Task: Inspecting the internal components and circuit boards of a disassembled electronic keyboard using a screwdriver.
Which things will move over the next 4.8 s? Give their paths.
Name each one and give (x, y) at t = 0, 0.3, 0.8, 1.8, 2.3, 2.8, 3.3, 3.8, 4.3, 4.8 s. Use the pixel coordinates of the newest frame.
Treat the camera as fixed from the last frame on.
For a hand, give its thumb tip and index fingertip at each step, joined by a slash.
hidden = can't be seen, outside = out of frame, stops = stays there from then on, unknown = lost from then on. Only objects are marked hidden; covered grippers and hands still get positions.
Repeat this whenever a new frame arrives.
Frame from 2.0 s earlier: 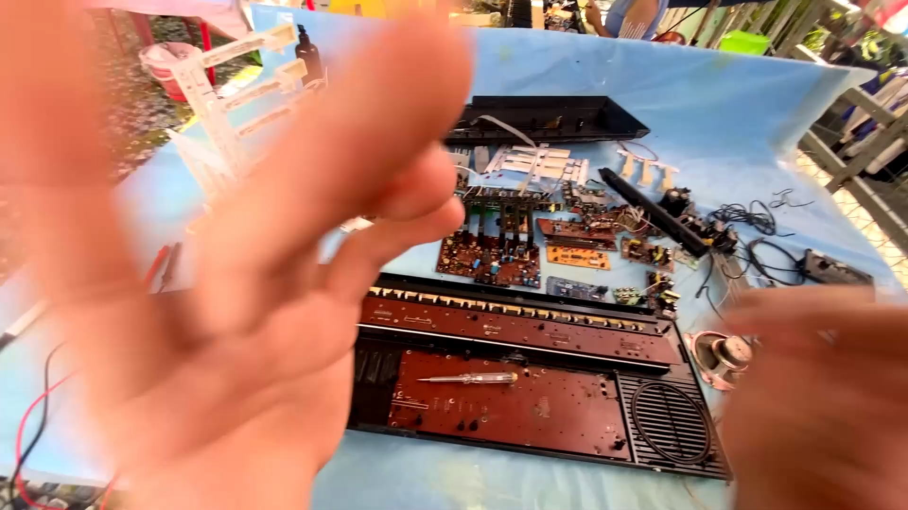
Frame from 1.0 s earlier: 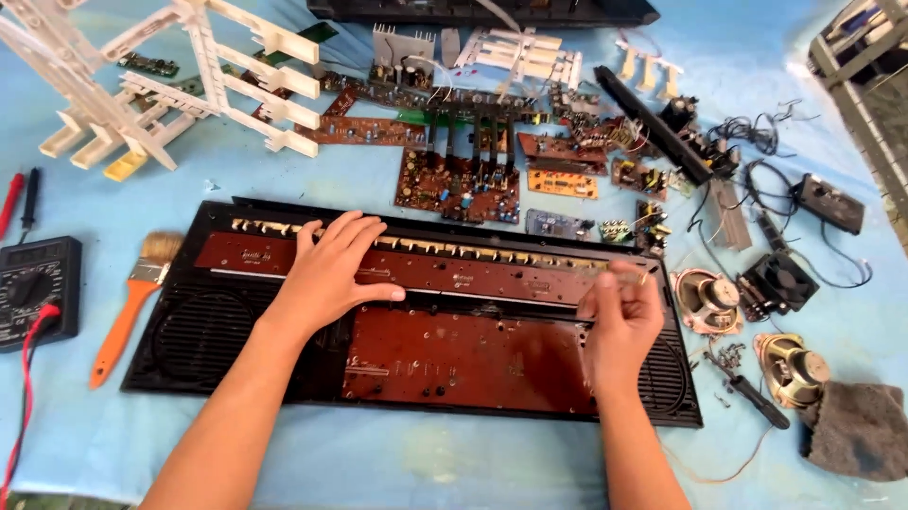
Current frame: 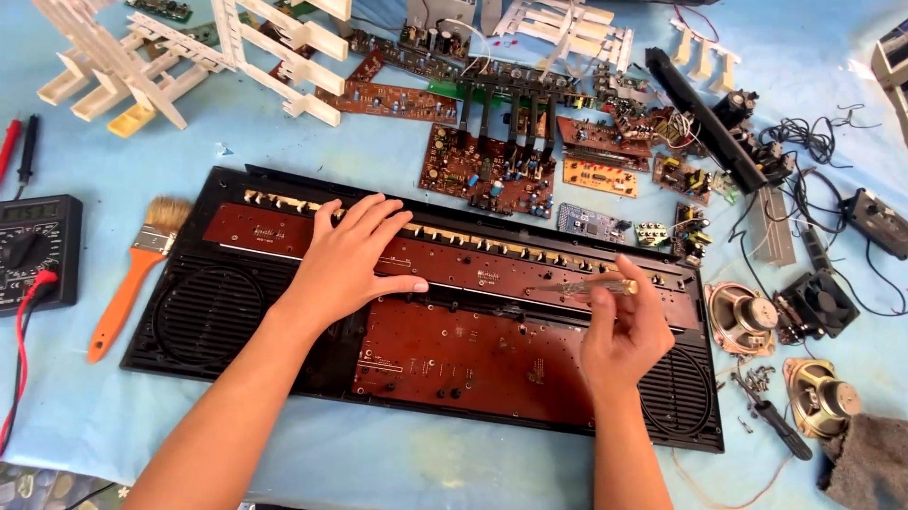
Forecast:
clear-handled tester screwdriver: (585, 288) (589, 283) (601, 281) (591, 287) (670, 282) (661, 280) (647, 281) (645, 282) (635, 283) (638, 288)
right hand: (601, 288)/(620, 261) (603, 285)/(625, 259) (595, 281)/(619, 252) (589, 261)/(574, 247) (663, 267)/(655, 262) (656, 266)/(657, 248) (641, 272)/(644, 261) (629, 269)/(642, 262) (626, 271)/(628, 263) (632, 266)/(632, 263)

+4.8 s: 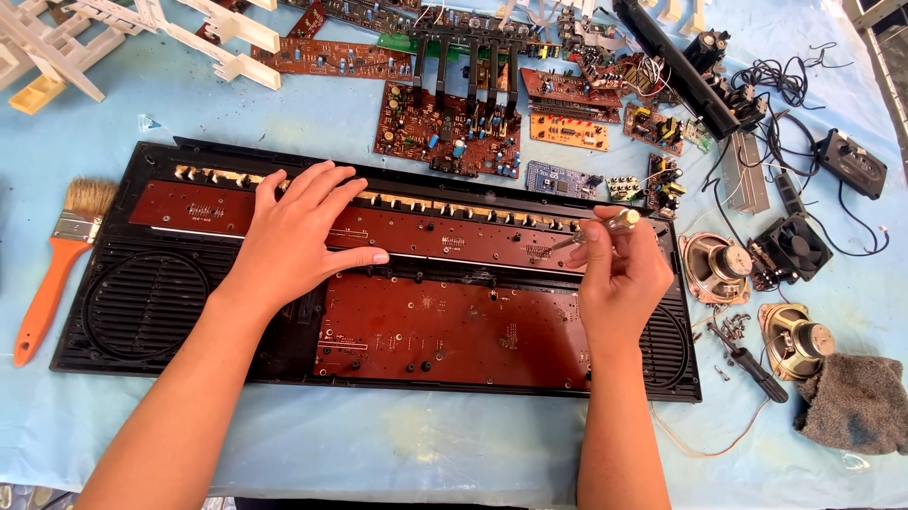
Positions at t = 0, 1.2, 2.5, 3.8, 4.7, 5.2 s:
right hand: (600, 222)/(599, 219) (600, 225)/(605, 217) (584, 226)/(585, 216) (590, 229)/(593, 220) (577, 228)/(581, 212) (579, 227)/(583, 223)

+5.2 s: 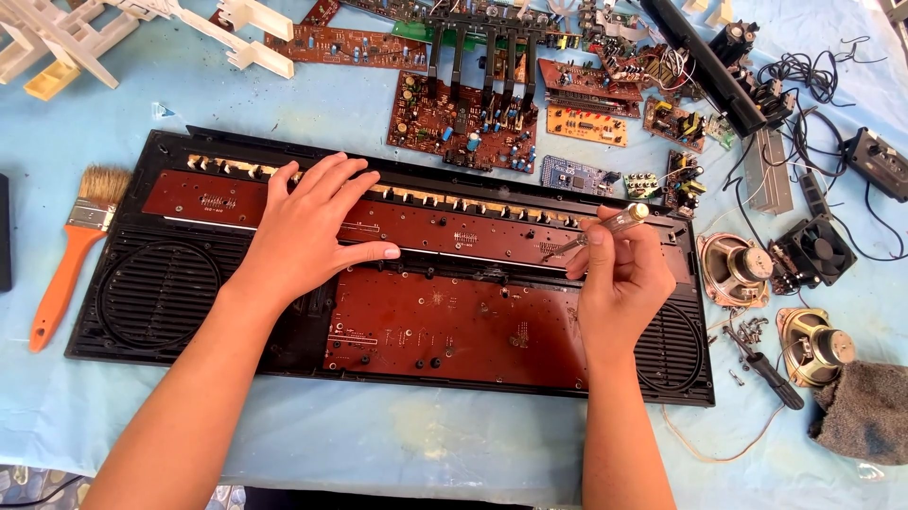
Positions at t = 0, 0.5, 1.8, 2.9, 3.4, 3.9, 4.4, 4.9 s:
clear-handled tester screwdriver: (594, 234) (590, 230) (593, 244) (534, 270) (675, 249) (643, 246) (633, 243) (614, 239)
right hand: (598, 227)/(602, 222) (604, 228)/(591, 208) (594, 239)/(594, 226) (540, 256)/(553, 231) (704, 238)/(748, 235) (672, 231)/(715, 230) (653, 228)/(671, 208) (619, 228)/(616, 224)

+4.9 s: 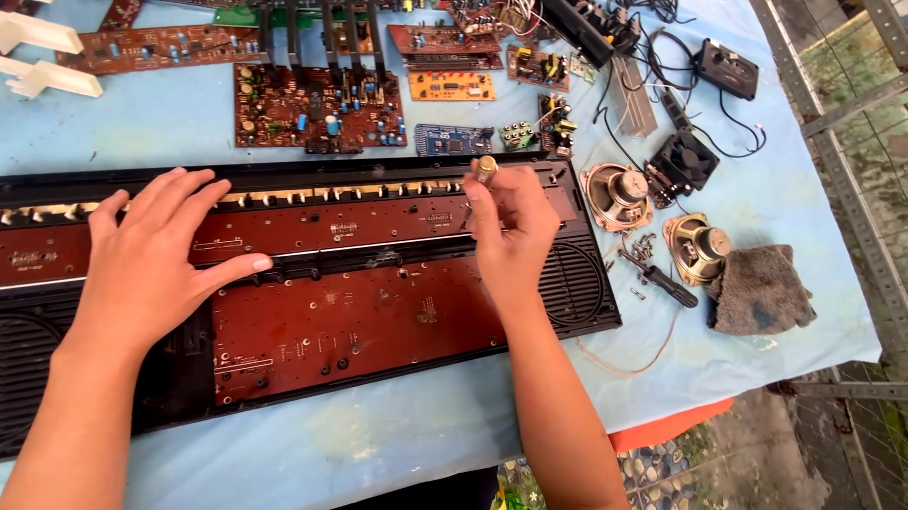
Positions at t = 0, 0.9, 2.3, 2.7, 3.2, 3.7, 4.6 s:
clear-handled tester screwdriver: (475, 195) (471, 196) (555, 183) (544, 191) (532, 193) stops
left hand: (260, 266)/(222, 187) (260, 265)/(221, 187) (264, 261)/(225, 184) (260, 267)/(224, 185) (267, 263)/(223, 185) (264, 266)/(217, 185) (275, 284)/(218, 186)
right hand: (475, 183)/(473, 180) (467, 192)/(473, 181) (570, 160)/(600, 144) (547, 168)/(581, 146) (534, 171)/(568, 179) (528, 172)/(555, 184) (528, 173)/(559, 182)

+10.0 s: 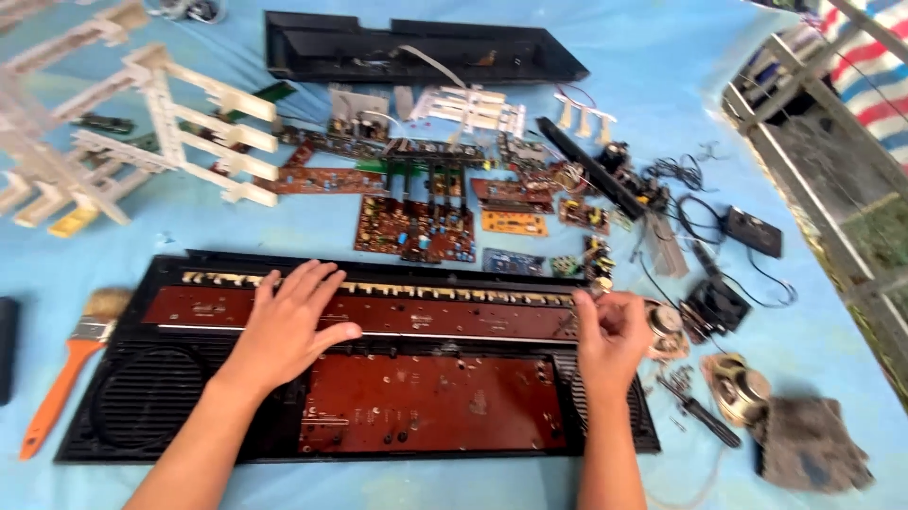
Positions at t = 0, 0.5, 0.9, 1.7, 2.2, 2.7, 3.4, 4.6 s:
left hand: (362, 332)/(341, 280) (357, 333)/(340, 277) (346, 315)/(340, 275) stops
right hand: (582, 297)/(599, 306) (578, 299)/(596, 316) (574, 297)/(594, 307) (585, 292)/(601, 305) (578, 292)/(600, 307) (577, 292)/(597, 309) (576, 294)/(609, 279) (587, 296)/(617, 280)

